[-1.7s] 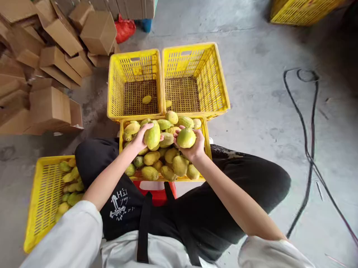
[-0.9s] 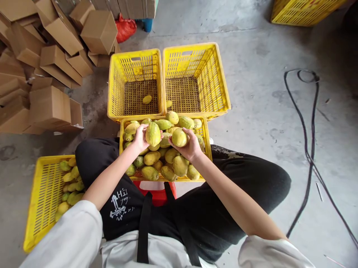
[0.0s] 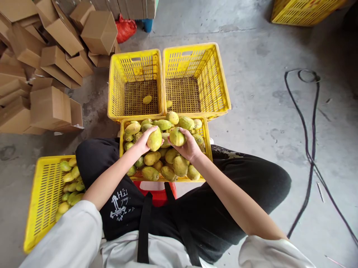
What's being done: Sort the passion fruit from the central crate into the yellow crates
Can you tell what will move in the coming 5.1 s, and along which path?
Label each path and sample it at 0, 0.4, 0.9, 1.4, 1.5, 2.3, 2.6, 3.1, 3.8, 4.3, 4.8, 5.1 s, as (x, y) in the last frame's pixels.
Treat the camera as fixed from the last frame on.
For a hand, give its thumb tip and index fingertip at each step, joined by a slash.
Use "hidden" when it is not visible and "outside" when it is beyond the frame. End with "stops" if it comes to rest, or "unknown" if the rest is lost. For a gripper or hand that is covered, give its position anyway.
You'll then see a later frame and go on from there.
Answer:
oblong yellow-green fruit: (154, 138) (156, 137) (155, 137) (157, 137) (158, 136) (157, 136) (158, 135) (156, 136) (156, 134) (155, 134) (155, 131) (154, 130)
left hand: (157, 127)/(157, 130) (152, 127)/(160, 125) (157, 126)/(160, 128) (154, 127)/(161, 126) (155, 127)/(161, 126) (154, 126)/(162, 127) (154, 127)/(161, 125) (159, 127)/(161, 129) (153, 125)/(160, 126) (156, 125)/(159, 127) (149, 125)/(158, 122) (151, 123)/(157, 124)

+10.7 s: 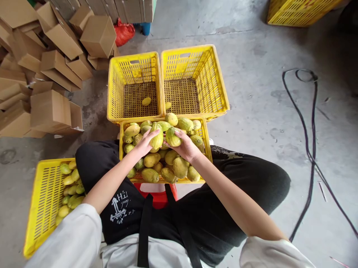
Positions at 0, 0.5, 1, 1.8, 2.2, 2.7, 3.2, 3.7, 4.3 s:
left hand: (159, 131)/(162, 129) (152, 127)/(160, 125) (159, 130)/(159, 128) (154, 129)/(160, 126) (157, 128)/(160, 128) (151, 126)/(160, 123) (155, 127)/(160, 128) (150, 127)/(159, 123) (157, 130)/(162, 125)
right hand: (174, 132)/(174, 128) (180, 128)/(176, 127) (176, 129)/(174, 130) (178, 130)/(176, 129) (177, 130)/(177, 129) (181, 128)/(178, 126) (176, 131)/(176, 130) (181, 129)/(175, 127) (176, 131)/(173, 127)

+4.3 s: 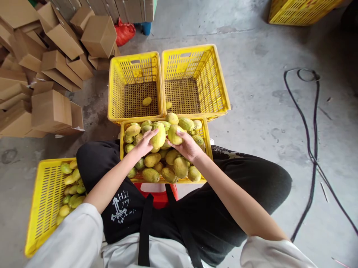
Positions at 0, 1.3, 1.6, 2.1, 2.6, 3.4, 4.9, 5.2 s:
right hand: (176, 131)/(174, 127) (182, 127)/(176, 126) (183, 128)/(177, 126) (176, 132)/(176, 127) (182, 128)/(178, 126) (181, 127)/(174, 127) (184, 129)/(177, 126) (179, 128)/(176, 126)

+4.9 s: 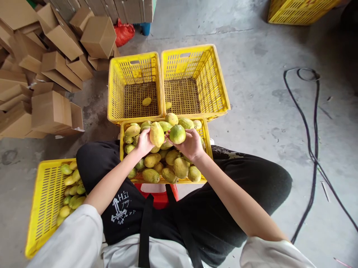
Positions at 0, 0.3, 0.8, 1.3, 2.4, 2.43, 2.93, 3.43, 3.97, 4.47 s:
left hand: (151, 128)/(159, 125) (152, 126)/(159, 124) (155, 128)/(159, 128) (151, 128)/(158, 124) (152, 129)/(160, 126) (152, 130)/(159, 126) (154, 130)/(161, 129) (158, 131)/(161, 130) (153, 129)/(160, 128) unknown
right hand: (184, 129)/(177, 127) (179, 129)/(176, 126) (175, 132)/(176, 128) (181, 129)/(176, 128) (182, 129)/(176, 127) (182, 129)/(176, 127) (179, 130)/(178, 126) (177, 131)/(176, 130) (183, 130)/(177, 128) (179, 130)/(178, 127)

